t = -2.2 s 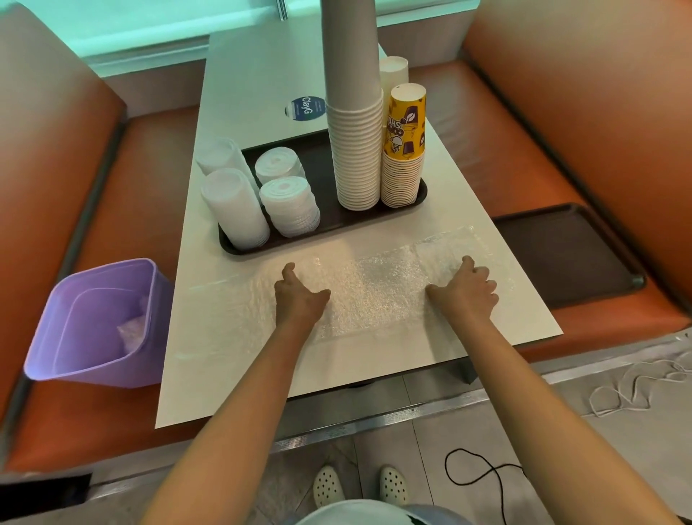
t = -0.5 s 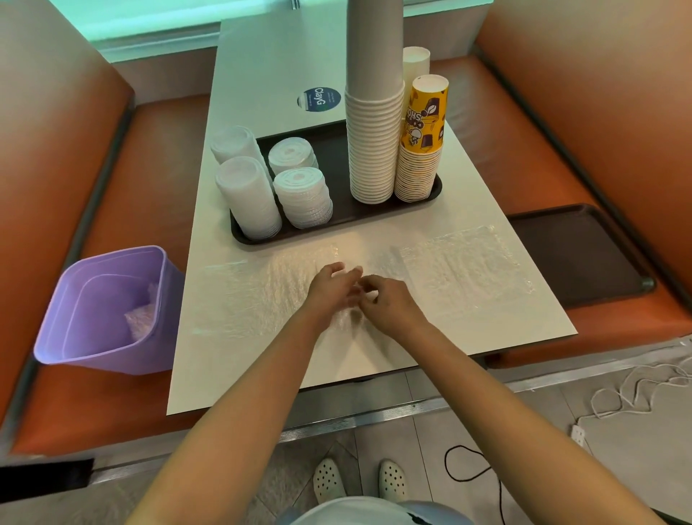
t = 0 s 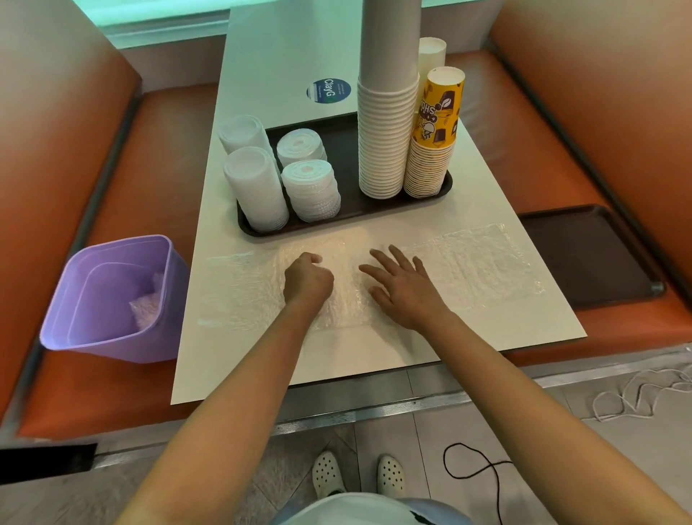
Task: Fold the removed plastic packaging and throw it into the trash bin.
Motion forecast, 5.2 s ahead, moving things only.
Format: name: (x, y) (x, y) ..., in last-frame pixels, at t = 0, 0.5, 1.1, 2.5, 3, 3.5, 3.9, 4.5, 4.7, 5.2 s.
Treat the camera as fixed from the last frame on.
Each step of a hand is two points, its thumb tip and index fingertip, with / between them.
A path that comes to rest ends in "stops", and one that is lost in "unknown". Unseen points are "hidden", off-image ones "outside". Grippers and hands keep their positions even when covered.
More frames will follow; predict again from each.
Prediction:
clear plastic wrapper: (348, 284) (343, 282) (348, 273) (318, 293) (318, 289) (314, 278) (191, 308) (121, 315) (129, 318) (141, 314)
left hand: (319, 272)/(317, 259) (318, 276)/(318, 262) (368, 319)/(356, 269) (295, 291)/(278, 276) (309, 292)/(307, 267) (294, 295)/(309, 266) (182, 309)/(200, 285) (125, 312)/(130, 300) (146, 321)/(147, 325) (124, 254)/(131, 247)
right hand: (369, 284)/(360, 262) (364, 290)/(368, 256) (358, 278)/(383, 257) (351, 288)/(341, 262) (339, 280)/(329, 276) (326, 236)/(328, 236) (213, 256)/(210, 248) (151, 303)/(176, 279) (160, 313)/(177, 300) (149, 258)/(159, 234)

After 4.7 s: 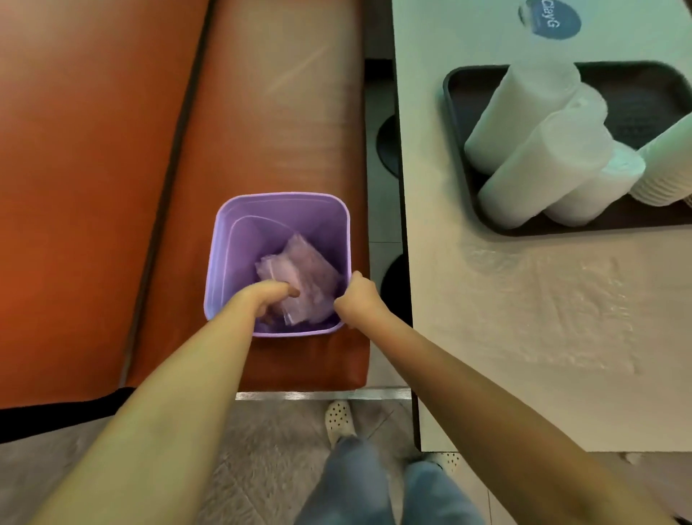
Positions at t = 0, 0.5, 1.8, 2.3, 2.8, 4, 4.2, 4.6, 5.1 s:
clear plastic wrapper: (283, 292) (311, 295) stops
clear plastic wrapper: (557, 308) (557, 308) (676, 401) (638, 375) (590, 346) (600, 325) (580, 312) (581, 313) (609, 326)
left hand: (299, 298)/(289, 298) (335, 232)/(335, 220) (617, 373)/(612, 363) (562, 334)/(558, 326) (532, 335)/(505, 299) (510, 308)/(513, 305) (505, 295)/(498, 291) (522, 304)/(528, 283) (585, 350)/(550, 312)
right hand: (338, 301)/(347, 283) (376, 246)/(382, 211) (660, 433)/(621, 351) (626, 342)/(643, 358) (603, 346)/(584, 316) (615, 293)/(610, 306) (603, 281)/(594, 286) (596, 283)/(585, 272) (602, 304)/(600, 302)

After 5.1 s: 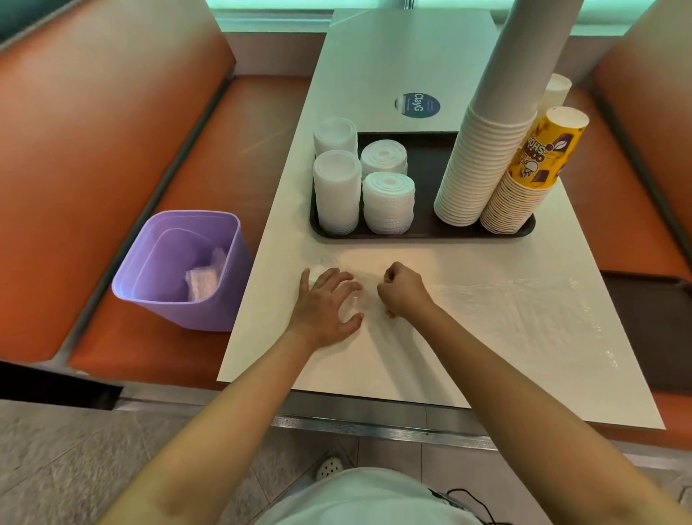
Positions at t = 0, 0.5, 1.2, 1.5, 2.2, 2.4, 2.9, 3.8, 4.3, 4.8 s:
clear plastic wrapper: (365, 292) (363, 295) (363, 290) (382, 288) (406, 297) (409, 297) (411, 311) (282, 286) (183, 249) (199, 284)
left hand: (362, 316)/(356, 294) (354, 307)/(354, 306) (356, 293)/(344, 270) (374, 300)/(375, 266) (399, 283)/(388, 290) (398, 279)/(390, 290) (392, 291)/(402, 291) (251, 283)/(262, 273) (179, 266)/(179, 246) (200, 283)/(195, 287)
right hand: (386, 286)/(384, 284) (386, 312)/(374, 298) (367, 304)/(375, 294) (375, 306)/(372, 277) (411, 272)/(409, 278) (415, 270)/(418, 287) (422, 280)/(415, 280) (294, 264)/(287, 265) (211, 268)/(235, 246) (222, 290)/(238, 273)

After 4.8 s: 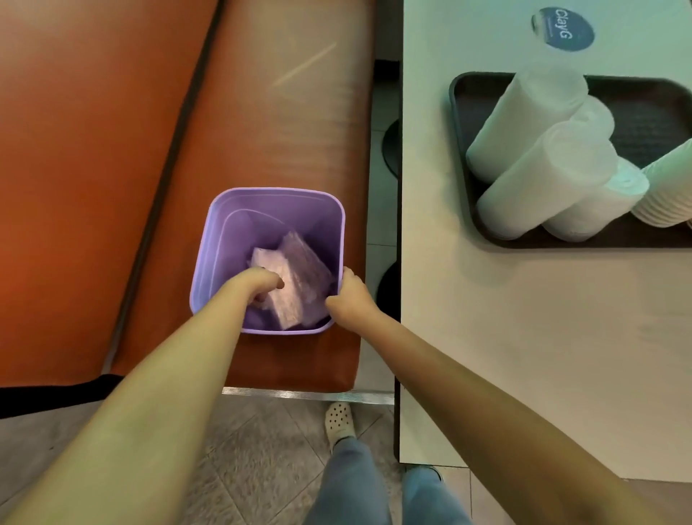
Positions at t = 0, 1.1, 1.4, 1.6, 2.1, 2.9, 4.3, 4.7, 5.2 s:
clear plastic wrapper: hidden (576, 305) (579, 311) (583, 310) (602, 312) (595, 312) (585, 315) (591, 314) (598, 327)
left hand: (281, 285)/(269, 285) (649, 358)/(686, 342) (666, 392)/(671, 360) (664, 393)/(643, 371) outside outside/(683, 354) outside outside outside
right hand: (329, 303)/(337, 275) outside/(686, 344) outside/(689, 357) outside/(670, 384) outside outside outside outside outside

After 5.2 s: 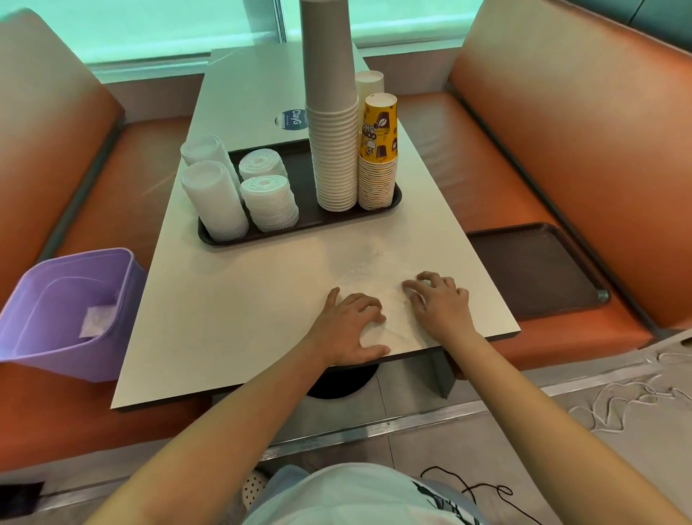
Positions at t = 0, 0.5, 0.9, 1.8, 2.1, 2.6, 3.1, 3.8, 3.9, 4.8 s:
clear plastic wrapper: (391, 303) (374, 294) (373, 287) (363, 283) (361, 285) (362, 286) (369, 287) (362, 290) stops
left hand: (387, 347)/(381, 320) (356, 308)/(354, 317) (347, 279)/(352, 292) (332, 285)/(329, 287) (332, 287)/(330, 289) (333, 294)/(326, 276) (356, 299)/(359, 286) (345, 300)/(353, 299) (348, 310)/(353, 298) (345, 288)/(339, 278)
right hand: (414, 292)/(403, 284) (414, 323)/(392, 302) (399, 286)/(396, 295) (381, 278)/(384, 279) (390, 281)/(390, 283) (389, 283)/(394, 260) (389, 286)/(386, 278) (373, 308)/(370, 297) (371, 304)/(373, 301) (371, 294)/(374, 258)

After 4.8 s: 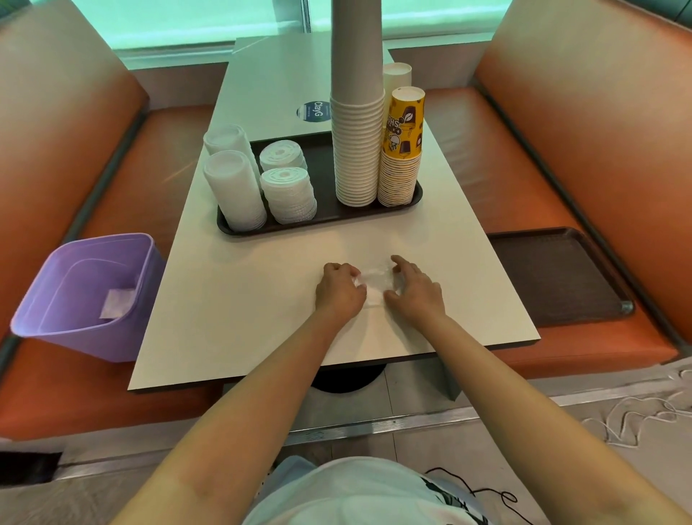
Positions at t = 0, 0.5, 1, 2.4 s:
clear plastic wrapper: (375, 287) (372, 267) (352, 271) (99, 274)
left hand: (361, 284)/(356, 273) (375, 282)/(368, 249) (335, 283)/(348, 261) (91, 277)/(97, 265)
right hand: (387, 291)/(392, 255) (387, 266)/(386, 275) (359, 270)/(358, 245) (121, 284)/(141, 264)

